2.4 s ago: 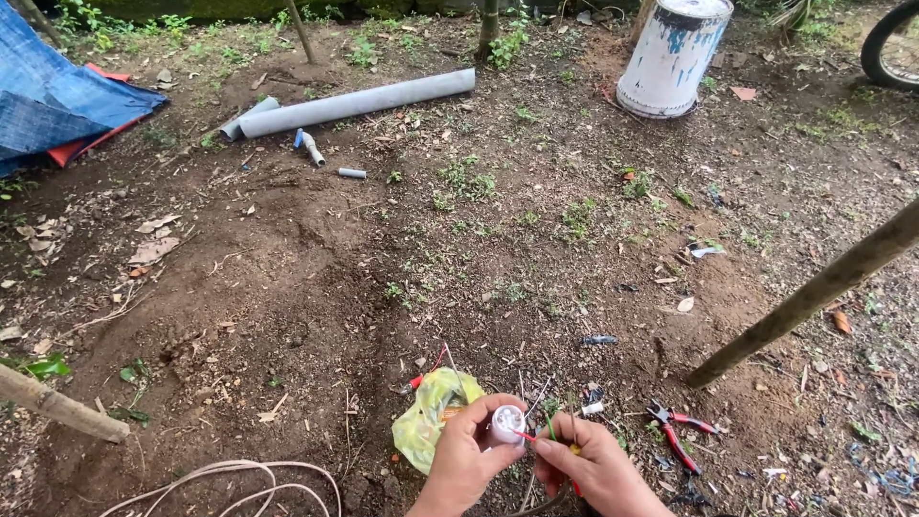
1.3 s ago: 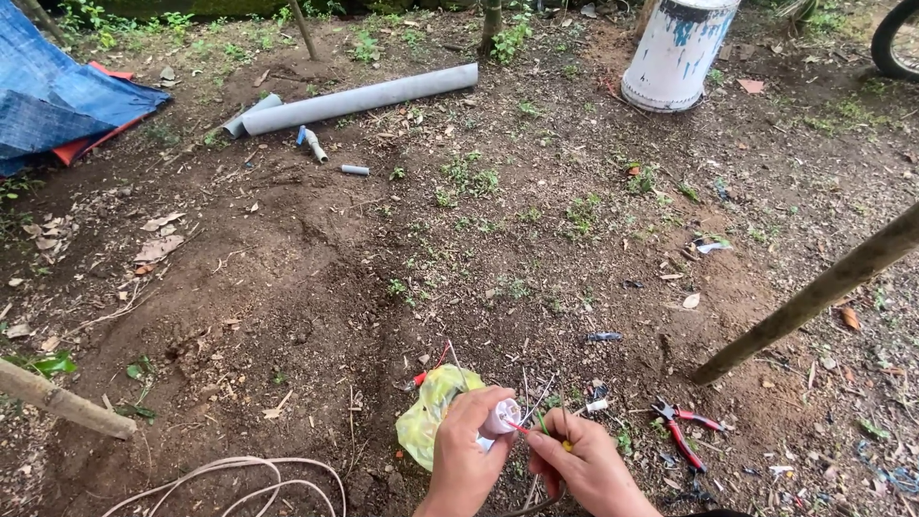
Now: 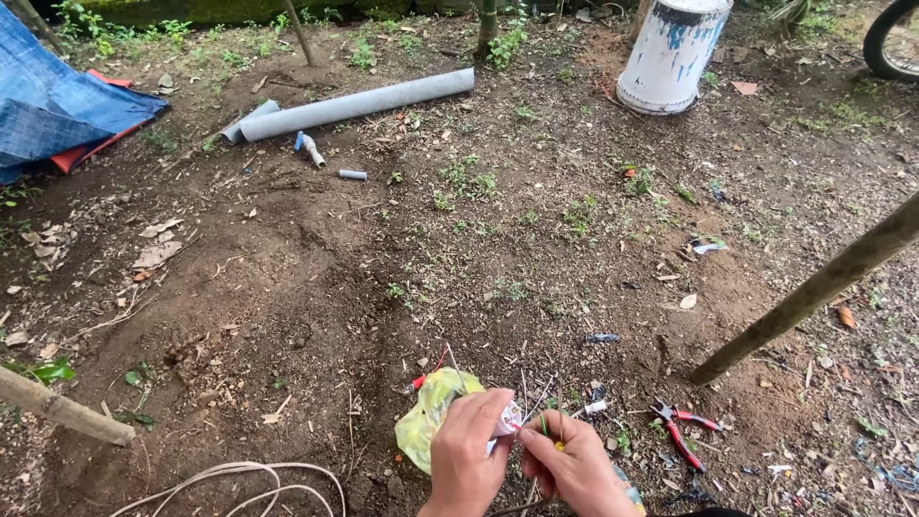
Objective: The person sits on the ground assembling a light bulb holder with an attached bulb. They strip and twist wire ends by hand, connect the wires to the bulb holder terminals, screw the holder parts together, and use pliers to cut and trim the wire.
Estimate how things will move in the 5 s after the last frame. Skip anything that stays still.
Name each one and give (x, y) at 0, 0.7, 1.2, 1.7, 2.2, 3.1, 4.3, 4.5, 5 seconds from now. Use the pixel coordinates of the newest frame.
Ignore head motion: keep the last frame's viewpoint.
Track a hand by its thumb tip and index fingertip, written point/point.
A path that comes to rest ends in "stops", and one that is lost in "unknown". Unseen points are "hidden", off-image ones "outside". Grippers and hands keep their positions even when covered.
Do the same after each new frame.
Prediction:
white bulb holder with bulb: (507, 419) (512, 423) (504, 417) (502, 421) (481, 411) (473, 409) (460, 408) stops
yellow-handled screwdriver: (560, 447) (552, 452) (548, 470) (554, 468) (576, 418) (518, 423) (544, 420) stops
dark cable with red and green wires: (526, 432) (522, 434) (517, 433) (515, 437) (476, 434) (475, 431) (483, 432) stops
left hand: (506, 429)/(508, 391) (504, 427)/(512, 394) (502, 435)/(509, 400) (515, 445)/(517, 385) (499, 425)/(493, 377) (488, 423)/(482, 375) (475, 420)/(474, 374) stops
right hand: (526, 434)/(526, 448) (520, 441)/(521, 455) (519, 435)/(511, 448) (524, 438)/(518, 457) (550, 424)/(555, 379) (552, 442)/(530, 420) (554, 426)/(554, 409) (553, 436)/(553, 412) (551, 436)/(550, 419)

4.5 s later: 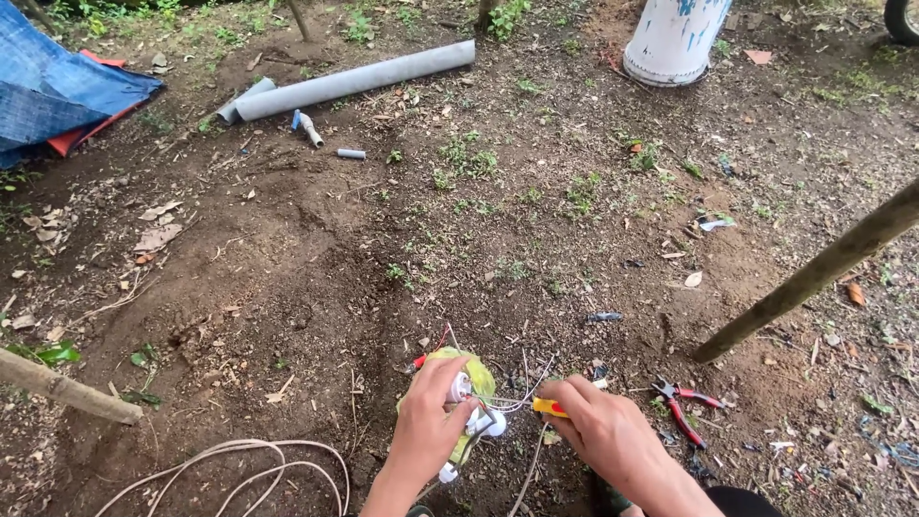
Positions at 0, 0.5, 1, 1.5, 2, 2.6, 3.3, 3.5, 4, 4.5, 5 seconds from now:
yellow-handled screwdriver: (544, 406) (543, 407) (539, 414) (519, 430) (509, 425) (504, 415) (498, 412) (502, 426) (501, 413) (506, 426) (509, 431)
right hand: (552, 416)/(552, 392) (550, 416)/(548, 399) (538, 423)/(549, 414) (528, 440)/(530, 462) (524, 435)/(520, 425) (532, 438)/(514, 414) (533, 438)/(512, 410) (516, 441)/(505, 431) (529, 431)/(514, 416) (521, 445)/(503, 423) (518, 445)/(495, 435)

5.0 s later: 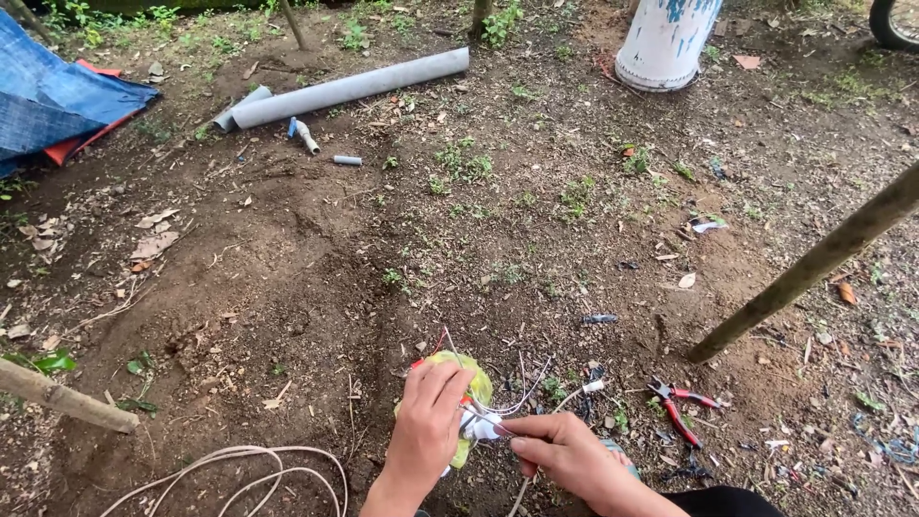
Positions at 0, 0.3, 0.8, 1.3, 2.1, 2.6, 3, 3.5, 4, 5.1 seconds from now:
white bulb holder with bulb: (464, 401) (446, 378) (468, 393) (480, 394) (483, 408) (480, 422) (481, 414) (486, 424) (479, 431) (478, 442)
yellow-handled screwdriver: (507, 432) (549, 425) (527, 410) (530, 414) (527, 419) (527, 423) (528, 421) (529, 423) stops
dark cable with red and green wires: (475, 414) (477, 405) (492, 413) (501, 407) (498, 418) (497, 422) (498, 420) (497, 417) (494, 421) (498, 431)
left hand: (460, 401)/(474, 367) (461, 388)/(457, 353) (490, 411)/(485, 375) (498, 403)/(504, 404) (476, 387)/(495, 386) (490, 403)/(485, 415) (468, 381)/(492, 387) (492, 404)/(496, 411) (485, 398)/(480, 415) (495, 407)/(484, 422)
right hand: (516, 447)/(493, 437) (520, 437)/(511, 405) (500, 412)/(494, 415) (504, 413)/(500, 420) (501, 418)/(496, 426) (502, 425)/(500, 431) (504, 423)/(498, 427) (504, 424)/(503, 429) (500, 426)/(500, 435) (502, 434)/(505, 447)

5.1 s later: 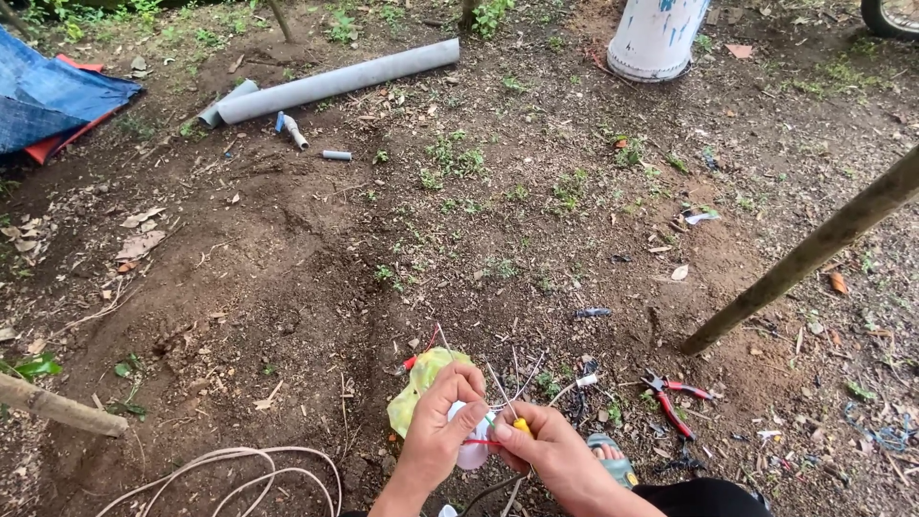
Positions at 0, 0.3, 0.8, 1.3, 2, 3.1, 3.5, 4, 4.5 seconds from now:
white bulb holder with bulb: (471, 439) (469, 437) (477, 424) (476, 412) (477, 397) (478, 402) (478, 402) (480, 406) (484, 411)
yellow-handled screwdriver: (520, 425) (519, 424) (526, 419) (530, 416) (533, 414) (531, 413) (531, 413) (530, 411) (531, 405)
dark cable with red and green wires: (491, 428) (489, 427) (494, 416) (495, 414) (500, 410) (501, 415) (501, 416) (501, 417) (507, 422)
left hand: (488, 405)/(476, 420) (484, 403)/(473, 417) (488, 401)/(492, 406) (478, 393)/(482, 355) (502, 417)/(493, 381) (500, 423)/(497, 386) (499, 423)/(500, 386) (498, 427)/(502, 384) (495, 431)/(504, 389)
right hand: (495, 431)/(499, 444) (495, 427)/(499, 441) (501, 422)/(500, 426) (508, 410)/(507, 422) (512, 413)/(509, 404) (514, 413)/(509, 409) (513, 415)/(508, 411) (512, 419)/(506, 412) (507, 414)/(505, 418)

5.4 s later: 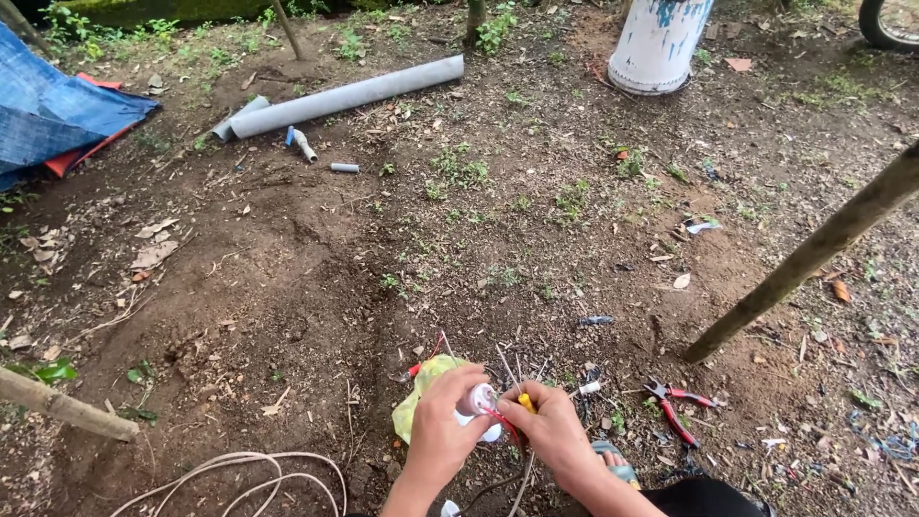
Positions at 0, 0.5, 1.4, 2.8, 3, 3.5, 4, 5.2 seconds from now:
white bulb holder with bulb: (480, 399) (484, 415) (449, 389) (441, 395) stops
yellow-handled screwdriver: (526, 402) (524, 409) (535, 400) (528, 399) (523, 397) (522, 395) (503, 395) (520, 407)
dark cable with red and green wires: (507, 425) (508, 434) (477, 413) (468, 418) stops
left hand: (497, 415)/(488, 381) (494, 425)/(503, 398) (458, 401)/(465, 377) (449, 402)/(459, 383) stops
right hand: (501, 409)/(500, 412) (502, 418)/(503, 422) (525, 406)/(517, 388) (531, 403)/(534, 397) (524, 399)/(520, 386) (519, 404)/(516, 378) (520, 407)/(507, 379) (518, 409)/(522, 409)

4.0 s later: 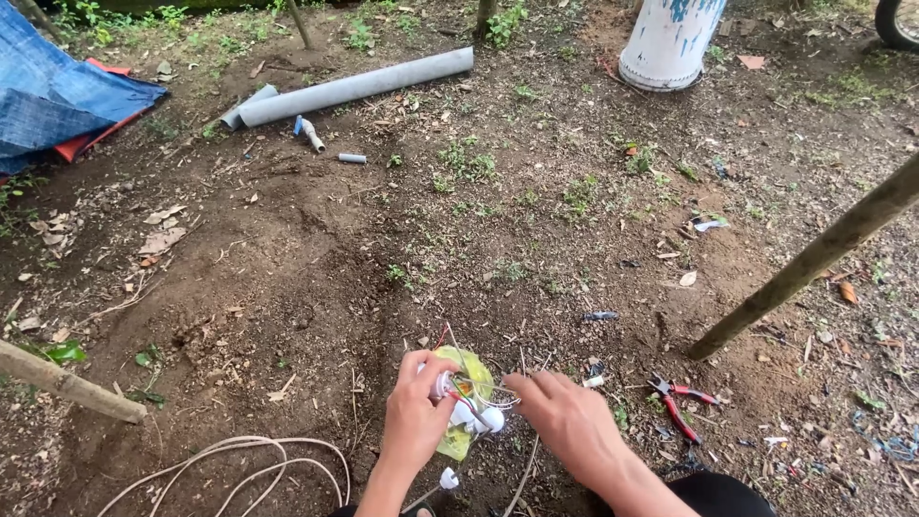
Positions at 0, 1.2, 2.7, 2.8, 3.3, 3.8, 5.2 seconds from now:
yellow-handled screwdriver: (507, 388) (524, 400) (522, 403) (520, 407) (513, 412) (503, 403) (497, 412)
right hand: (523, 400)/(511, 372) (522, 402)/(525, 402) (522, 407)/(522, 398) (518, 415)/(526, 421) (517, 418)/(513, 403) (515, 411)/(511, 388) (509, 429)/(491, 413)

